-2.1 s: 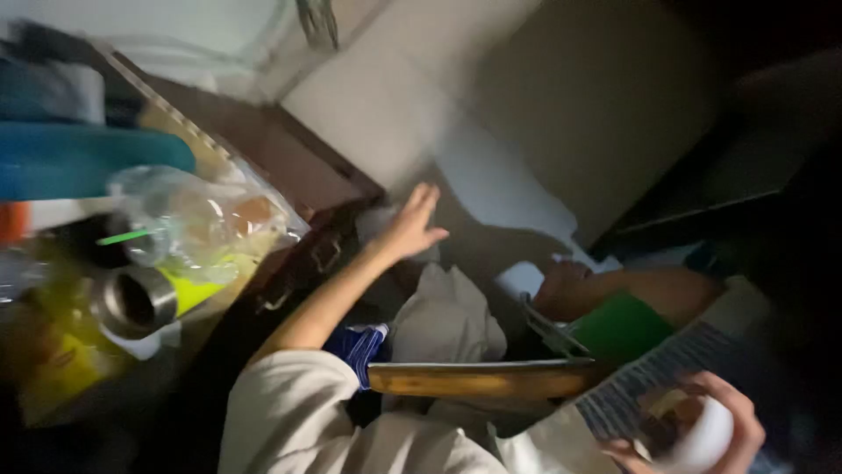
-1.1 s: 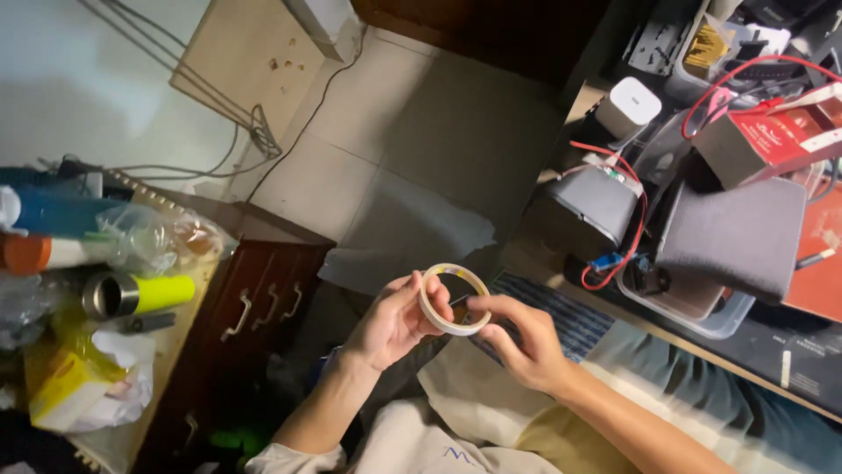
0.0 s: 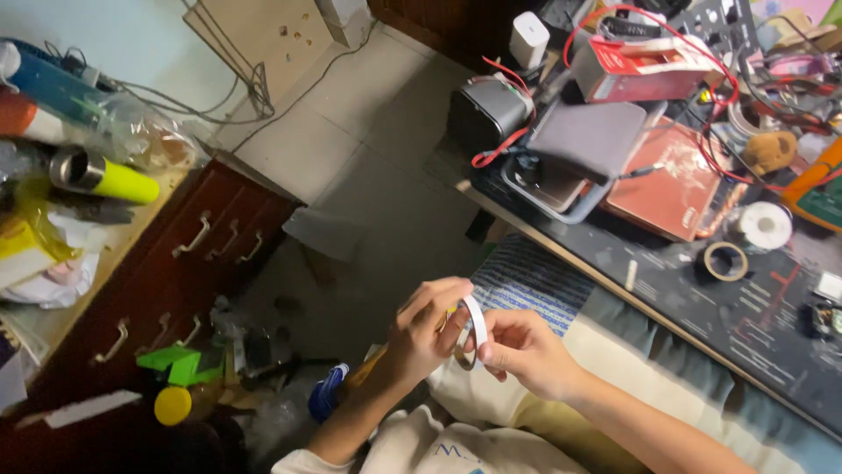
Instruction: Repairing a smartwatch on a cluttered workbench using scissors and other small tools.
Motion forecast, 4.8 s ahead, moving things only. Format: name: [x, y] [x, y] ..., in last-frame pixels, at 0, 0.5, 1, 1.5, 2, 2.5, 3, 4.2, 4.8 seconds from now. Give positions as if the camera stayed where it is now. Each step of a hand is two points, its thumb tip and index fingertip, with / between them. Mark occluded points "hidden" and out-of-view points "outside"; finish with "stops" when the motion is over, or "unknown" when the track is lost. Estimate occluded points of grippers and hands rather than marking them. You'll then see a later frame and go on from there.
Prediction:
white double-sided tape roll: [471, 329] [516, 362] [524, 398] [532, 412] [554, 428] [548, 427] [547, 435] [811, 400] [811, 320]
left hand: [462, 310]/[468, 290] [510, 341]/[501, 342] [517, 356]/[530, 345] [517, 385]/[523, 339] outside/[540, 455] [537, 466]/[515, 455] [537, 473]/[556, 464] [809, 364]/[815, 380] [793, 345]/[826, 299]
right hand: [481, 351]/[477, 354] [521, 414]/[511, 405] [541, 423]/[520, 433] [520, 460]/[506, 446] [532, 460]/[520, 451] [532, 445]/[522, 448] [524, 451]/[515, 456] outside outside

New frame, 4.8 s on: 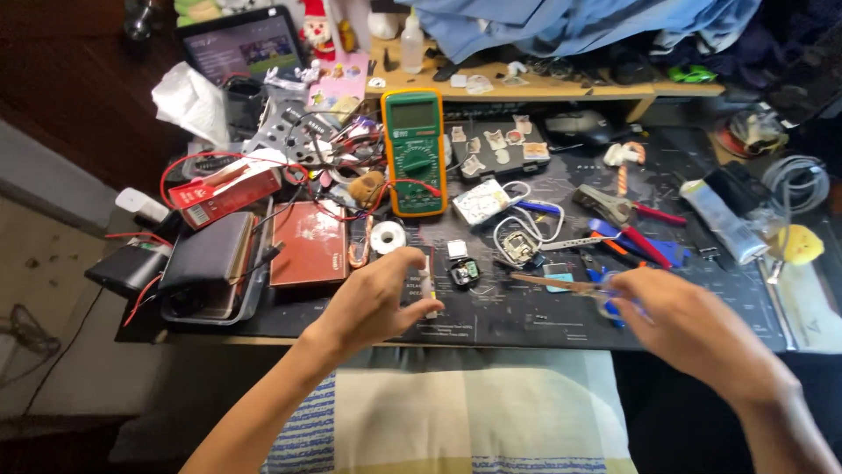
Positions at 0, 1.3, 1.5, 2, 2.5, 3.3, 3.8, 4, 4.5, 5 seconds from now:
white double-sided tape roll: [426, 286] [430, 281] [430, 280] [433, 280] [394, 243] [330, 247] stops
scissors with clear handles: [576, 287] [492, 285] [489, 283] [499, 283] [560, 307] [550, 304] stops
left hand: [439, 306]/[422, 267] [447, 312]/[426, 275] [443, 311]/[433, 274] [443, 308]/[434, 253] [414, 274]/[384, 201] [363, 286]/[367, 249] [398, 284]/[401, 258] [437, 275]/[446, 256] [503, 238]/[497, 235] [550, 244]/[539, 233]
right hand: [613, 309]/[607, 295] [518, 315]/[526, 285] [513, 306]/[519, 282] [527, 297]/[542, 281] [583, 324]/[580, 307] [414, 311]/[403, 311] [437, 292]/[435, 294] [521, 235]/[521, 234] [524, 225]/[523, 221] [573, 230]/[574, 234]

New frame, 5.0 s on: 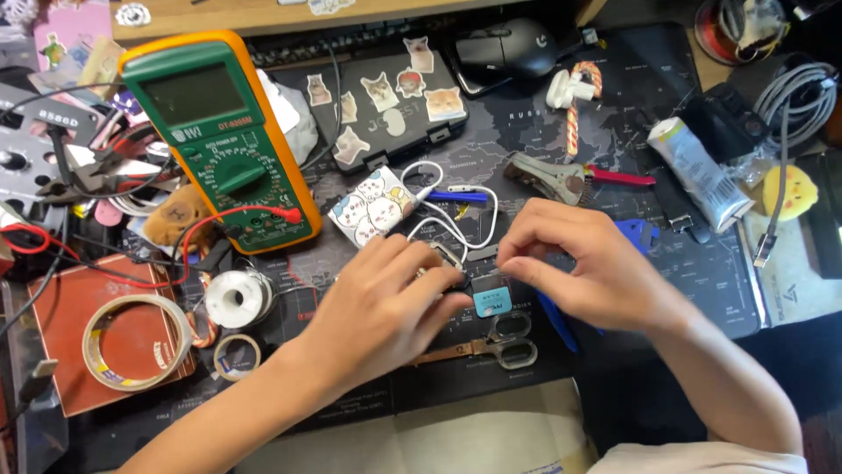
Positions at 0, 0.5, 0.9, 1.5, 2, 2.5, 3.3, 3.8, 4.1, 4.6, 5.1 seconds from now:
metal tweezers: [484, 252] hidden hidden hidden hidden [544, 209] [530, 279] [498, 292] [499, 294] [484, 290] [484, 291]
small white piece of tape: hidden [467, 289] [459, 310] hidden hidden hidden [448, 302] [458, 311] [461, 313] [459, 307] [458, 304]
left hand: [470, 297]/[453, 277] [467, 291]/[457, 274] [453, 292]/[451, 294] [423, 238]/[414, 230] [428, 255]/[412, 224] [427, 302]/[425, 279] [447, 308]/[435, 304] [461, 315]/[430, 277] [464, 319]/[428, 277] [454, 314]/[427, 276] [455, 310]/[428, 274]
right hand: [502, 262]/[504, 267] [473, 279]/[476, 280] [461, 292]/[450, 265] [509, 245]/[514, 242] [560, 222]/[548, 239] [525, 213]/[524, 213] [478, 268]/[482, 267] [472, 295]/[477, 273] [472, 301]/[475, 276] stops

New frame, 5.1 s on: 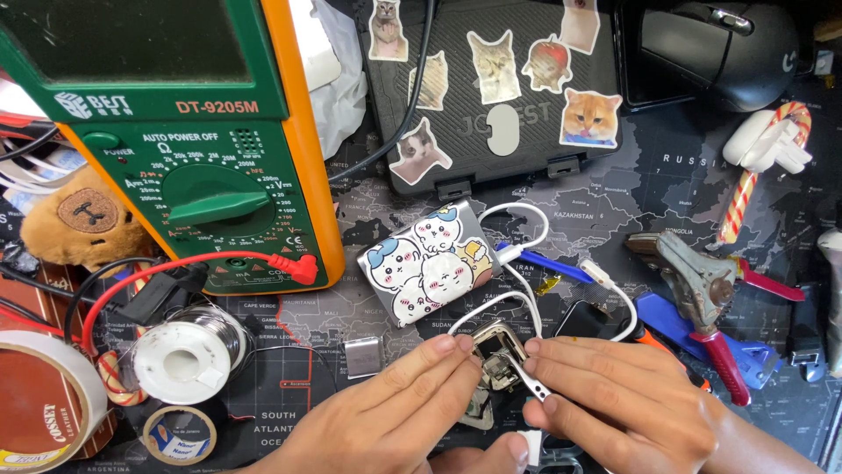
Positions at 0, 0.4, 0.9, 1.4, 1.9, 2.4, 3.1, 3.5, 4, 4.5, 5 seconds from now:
metal tweezers: [550, 399] [551, 398] [548, 400] [539, 391] [534, 385] [530, 340] [488, 289] [488, 283] [533, 287] [585, 292] [605, 293]
small white piece of tape: [530, 446] [531, 445] [531, 444] [530, 440] [526, 436] [524, 440] [525, 376] [524, 372] [511, 393] hidden hidden
opened smartwatch body: [499, 357] [499, 357] [500, 357] [498, 356] [495, 356] [489, 364] hidden hidden [495, 362] [495, 378] [498, 381]
left hand: [517, 438]/[484, 363] [512, 438]/[484, 363] [517, 433]/[484, 371] [509, 432]/[495, 386] [518, 422]/[493, 404] [474, 432]/[508, 440] [472, 426]/[506, 393] [467, 429]/[509, 390] [471, 444]/[497, 412] [466, 452]/[478, 365] [480, 461]/[495, 386]
right hand: [526, 418]/[547, 398] [531, 420]/[557, 397] [528, 421]/[553, 400] [525, 422]/[554, 399] [530, 417]/[551, 399] [530, 377]/[507, 349] [519, 359]/[488, 328] [498, 348]/[484, 318] [527, 338]/[526, 320] [563, 308]/[566, 296] [585, 316]/[567, 304]

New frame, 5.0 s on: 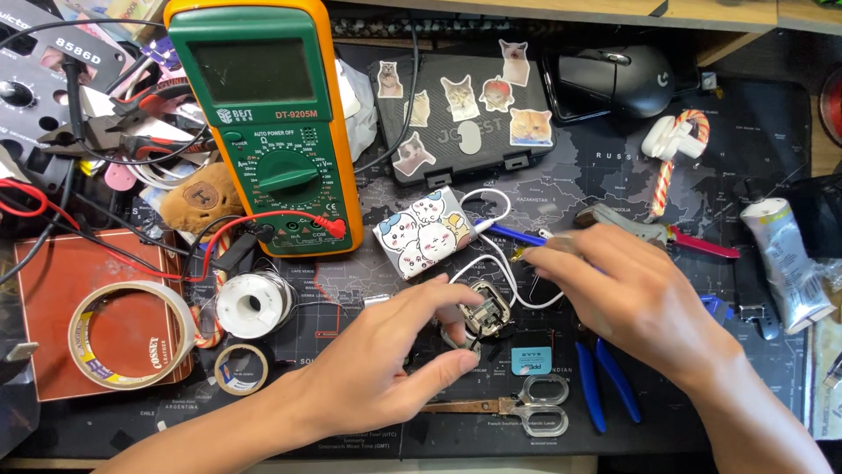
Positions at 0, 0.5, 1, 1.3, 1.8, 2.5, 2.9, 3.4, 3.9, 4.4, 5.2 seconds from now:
metal tweezers: [560, 245] [553, 302] [528, 300] [523, 304] [518, 307] [525, 309] [556, 299] [616, 311] [587, 318] [576, 320] [590, 308]
left hand: [472, 360]/[479, 304] [474, 363]/[487, 312] [476, 353]/[462, 324] [482, 409]/[459, 315] [487, 414]/[453, 318] [494, 403]/[465, 303] [493, 394]/[469, 302] [496, 389]/[476, 301] [495, 394]/[475, 305] [494, 386]/[476, 304] [504, 379]/[481, 294]
right hand: [550, 265]/[534, 255] [501, 308]/[498, 304] [489, 299]/[493, 296] [484, 302]/[493, 297] [481, 304]/[491, 302] [487, 302]/[493, 301] [509, 299]/[505, 286] [589, 284]/[565, 249] [527, 305]/[527, 292] [517, 312]/[520, 310] [524, 321]/[527, 299]

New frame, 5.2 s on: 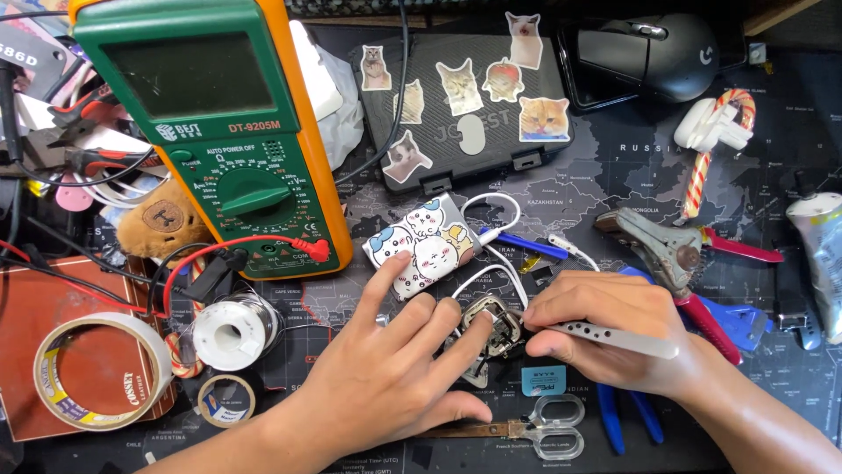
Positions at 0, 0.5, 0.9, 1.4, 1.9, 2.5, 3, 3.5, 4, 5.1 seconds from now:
metal tweezers: [605, 337] [598, 330] [582, 339] [579, 354] [573, 353] [574, 352] [531, 326] [622, 329] [637, 333] [563, 346]
left hand: [507, 416]/[480, 316] [506, 408]/[486, 317] [496, 410]/[480, 316] [477, 395]/[486, 310] [475, 391]/[486, 311] [474, 390]/[487, 312] [476, 390]/[486, 311] [479, 387]/[484, 316] [486, 381]/[485, 313] [469, 335]/[488, 315]
right hand: [530, 351]/[532, 323] [527, 343]/[535, 320] [510, 347]/[527, 323] [504, 340]/[523, 326] [508, 340]/[520, 327] [510, 340]/[525, 331] [511, 340]/[524, 330] [581, 336]/[592, 319] [584, 333]/[602, 319] [508, 338]/[519, 323]

